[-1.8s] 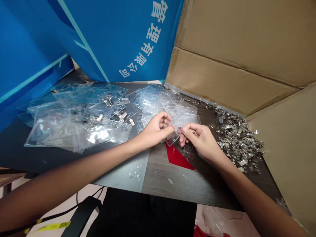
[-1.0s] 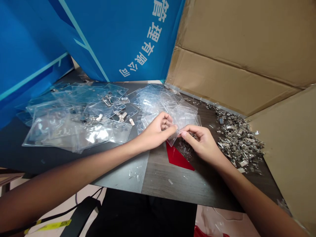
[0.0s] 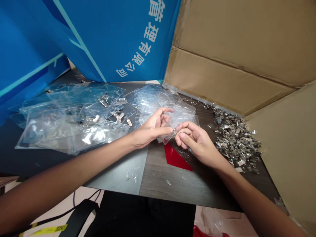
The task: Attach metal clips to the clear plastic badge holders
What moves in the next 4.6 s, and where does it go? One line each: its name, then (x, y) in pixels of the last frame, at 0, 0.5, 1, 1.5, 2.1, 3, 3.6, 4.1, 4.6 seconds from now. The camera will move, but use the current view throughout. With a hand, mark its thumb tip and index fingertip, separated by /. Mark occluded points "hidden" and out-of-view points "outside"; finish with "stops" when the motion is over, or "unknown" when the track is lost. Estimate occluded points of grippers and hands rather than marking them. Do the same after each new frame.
clear plastic badge holder: (169, 129) (169, 128) (167, 127) (172, 128) (171, 127) (171, 121) (173, 120) (145, 95) (103, 91)
metal badge clip: (176, 132) (180, 134) (178, 126) (180, 131) (182, 131) (184, 133) (191, 133) hidden hidden
left hand: (176, 133)/(174, 113) (176, 131)/(173, 112) (171, 125)/(172, 114) (176, 127)/(174, 117) (178, 128)/(173, 112) (178, 129)/(168, 103) (181, 133)/(172, 107) (155, 101)/(143, 75) (130, 90)/(116, 85)
right hand: (178, 133)/(176, 133) (177, 138)/(175, 132) (181, 129)/(174, 133) (178, 132)/(178, 136) (176, 138)/(180, 132) (176, 138)/(179, 131) (180, 134)/(182, 132) (206, 111)/(206, 116) (222, 103)/(225, 115)

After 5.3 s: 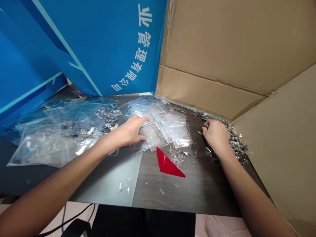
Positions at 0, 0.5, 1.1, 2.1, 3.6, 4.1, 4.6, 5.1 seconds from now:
clear plastic badge holder: (150, 134) (142, 123) (165, 143) (159, 141) (162, 142) (161, 141) (160, 139) (160, 137)
metal badge clip: hidden (208, 117) (175, 137) (174, 139) (167, 143) (167, 142) (170, 145) (171, 143)
left hand: (145, 137)/(149, 123) (140, 114)/(139, 113) (161, 129)/(161, 134) (163, 142)/(162, 132) (163, 139)/(160, 132) (162, 141)/(158, 130) (168, 143)/(162, 129) (166, 142)/(162, 129)
right hand: (205, 128)/(204, 127) (205, 120)/(206, 116) (171, 136)/(172, 143) (168, 141)/(164, 139) (165, 144)/(166, 151) (166, 146)/(166, 149) (164, 152)/(164, 150) (168, 144)/(167, 149)

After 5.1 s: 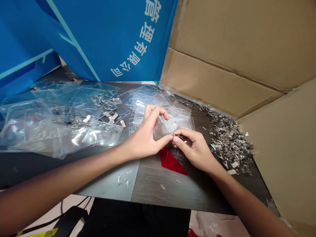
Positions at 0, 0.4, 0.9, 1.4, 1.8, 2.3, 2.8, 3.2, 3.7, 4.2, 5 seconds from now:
clear plastic badge holder: (162, 130) (163, 129) (103, 77) (84, 87) hidden hidden hidden hidden hidden hidden hidden
metal badge clip: (176, 137) (183, 140) hidden hidden hidden hidden hidden hidden hidden hidden hidden
clear plastic badge holder: hidden hidden (155, 132) (155, 132) (157, 134) (154, 125) (166, 139) (167, 136) (164, 135) (162, 132) (165, 134)
metal badge clip: hidden hidden hidden hidden hidden (214, 111) (178, 136) (175, 135) (172, 138) (186, 130) (177, 134)
left hand: (170, 135)/(167, 121) (173, 139)/(168, 122) (122, 87)/(109, 74) (118, 85)/(106, 86) (157, 138)/(159, 125) (153, 118)/(154, 119) (166, 126)/(162, 135) (153, 126)/(168, 131) (171, 139)/(167, 128) (166, 136)/(165, 125) (167, 134)/(164, 124)
right hand: (172, 138)/(171, 144) (170, 140)/(164, 142) (214, 121)/(210, 117) (211, 122)/(210, 121) (214, 121)/(212, 119) (213, 116)/(210, 106) (182, 139)/(174, 142) (172, 136)/(174, 142) (172, 136)/(168, 140) (183, 131)/(180, 122) (173, 133)/(173, 134)

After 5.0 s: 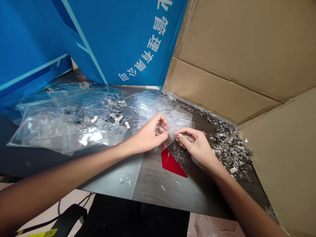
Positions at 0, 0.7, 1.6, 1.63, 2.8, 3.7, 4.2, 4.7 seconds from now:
clear plastic badge holder: (167, 136) (169, 135) (167, 133) (167, 133) (166, 130) (102, 92) hidden hidden
metal badge clip: (178, 136) (178, 136) (178, 137) (178, 137) (184, 145) hidden hidden hidden
left hand: (169, 136)/(167, 127) (175, 131)/(165, 123) (174, 136)/(165, 118) (174, 136)/(165, 117) (176, 139)/(165, 118) (126, 91)/(116, 97) (148, 129)/(145, 117) (153, 116)/(155, 117)
right hand: (175, 136)/(175, 137) (175, 133)/(181, 143) (175, 139)/(168, 135) (175, 139)/(167, 135) (173, 146)/(164, 134) (220, 128)/(215, 124) (217, 120)/(215, 117) (209, 117)/(212, 115)

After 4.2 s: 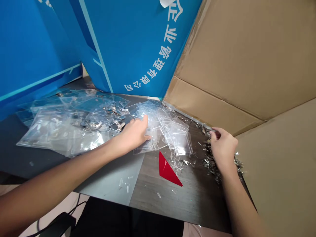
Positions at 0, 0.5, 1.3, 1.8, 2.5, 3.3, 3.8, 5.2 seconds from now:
clear plastic badge holder: (155, 136) (157, 134) (160, 138) (172, 146) (171, 144) (168, 141) stops
metal badge clip: hidden (204, 130) (198, 134) (196, 137) (181, 148) (177, 147) (173, 146) (171, 146)
left hand: (148, 137)/(146, 126) (154, 126)/(155, 127) (169, 127)/(165, 132) (170, 145)/(168, 132) (177, 146)/(175, 134) (168, 144)/(169, 130) (173, 143)/(167, 131) (171, 144)/(166, 130)
right hand: (211, 132)/(210, 130) (203, 129)/(206, 128) (204, 129)/(204, 132) (200, 131)/(200, 132) (175, 149)/(177, 155) (177, 144)/(171, 138) (174, 145)/(172, 153) (169, 150)/(173, 152)

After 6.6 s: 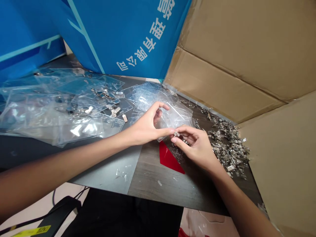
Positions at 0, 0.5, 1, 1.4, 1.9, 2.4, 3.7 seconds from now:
clear plastic badge holder: (168, 123) (171, 122) (164, 112) (110, 68) (89, 82) hidden hidden
metal badge clip: (179, 136) (186, 138) (175, 126) hidden hidden hidden hidden
metal badge clip: hidden hidden hidden hidden hidden (213, 119) (176, 137)
left hand: (175, 132)/(169, 112) (175, 136)/(171, 113) (171, 122)/(162, 101) (134, 80)/(118, 56) (123, 88)/(108, 82) (118, 114)/(117, 108) (174, 132)/(166, 136)
right hand: (170, 140)/(171, 136) (175, 136)/(175, 139) (181, 129)/(176, 123) (212, 132)/(212, 130) (219, 124)/(215, 120) (215, 121)/(211, 114) (170, 139)/(170, 144)

